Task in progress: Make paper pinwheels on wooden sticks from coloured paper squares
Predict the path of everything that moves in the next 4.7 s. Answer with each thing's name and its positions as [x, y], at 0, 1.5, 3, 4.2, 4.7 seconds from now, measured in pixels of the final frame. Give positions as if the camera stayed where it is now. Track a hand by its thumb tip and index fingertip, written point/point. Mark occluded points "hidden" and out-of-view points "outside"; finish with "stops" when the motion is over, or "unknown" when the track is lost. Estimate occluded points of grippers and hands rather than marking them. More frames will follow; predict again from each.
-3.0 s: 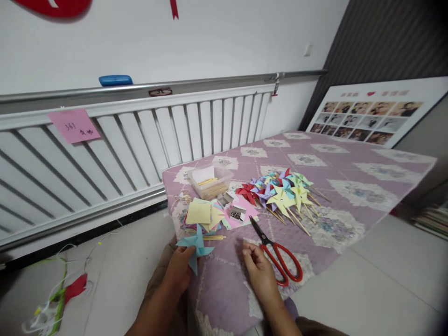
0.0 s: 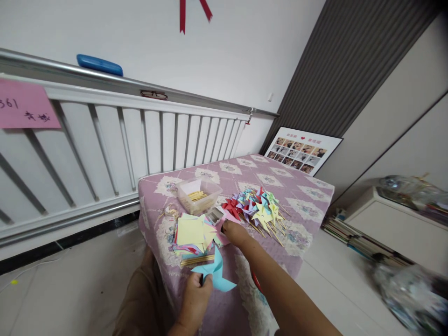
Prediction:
left hand: [213, 273]/[214, 271] [208, 272]/[209, 273] [208, 276]/[208, 281] [213, 284]/[214, 286] [211, 283]/[214, 283]
right hand: [220, 231]/[220, 227] [238, 278]/[237, 285] [237, 277]/[235, 282] [220, 286]/[219, 290] [219, 288]/[215, 291]

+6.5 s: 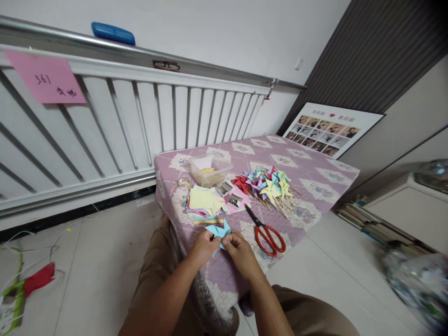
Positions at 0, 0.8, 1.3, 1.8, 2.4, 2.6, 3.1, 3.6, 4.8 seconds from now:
light blue paper pinwheel: [220, 233] [222, 235] [225, 236] [227, 239] stops
right hand: [223, 240]/[223, 245] [223, 238]/[228, 230] [223, 240]/[224, 241] stops

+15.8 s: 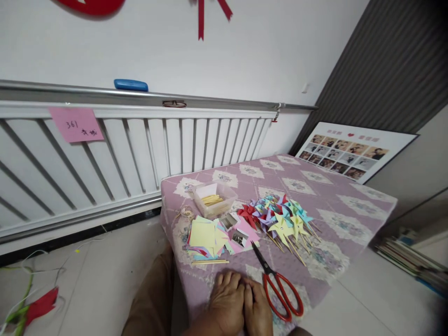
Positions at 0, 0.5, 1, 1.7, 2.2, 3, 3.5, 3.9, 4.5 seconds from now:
yellow paper square with diagonal cuts: [203, 233] [203, 233] [209, 233] [210, 236] [208, 234] [233, 299] [231, 324] [237, 327] [215, 304]
left hand: [246, 295]/[250, 286] [236, 301]/[242, 301] [206, 244]/[207, 231] [206, 245]/[209, 237] [201, 233]/[204, 235] [211, 304]/[228, 299] [213, 330]/[233, 326] [202, 299]/[213, 288] [208, 300]/[215, 295]
right hand: [246, 285]/[242, 280] [243, 276]/[239, 273] [242, 276]/[238, 273] [242, 276]/[238, 273] [242, 275]/[238, 274] [253, 291]/[241, 285] [249, 328]/[241, 312] [256, 327]/[255, 304] [271, 283]/[271, 279]

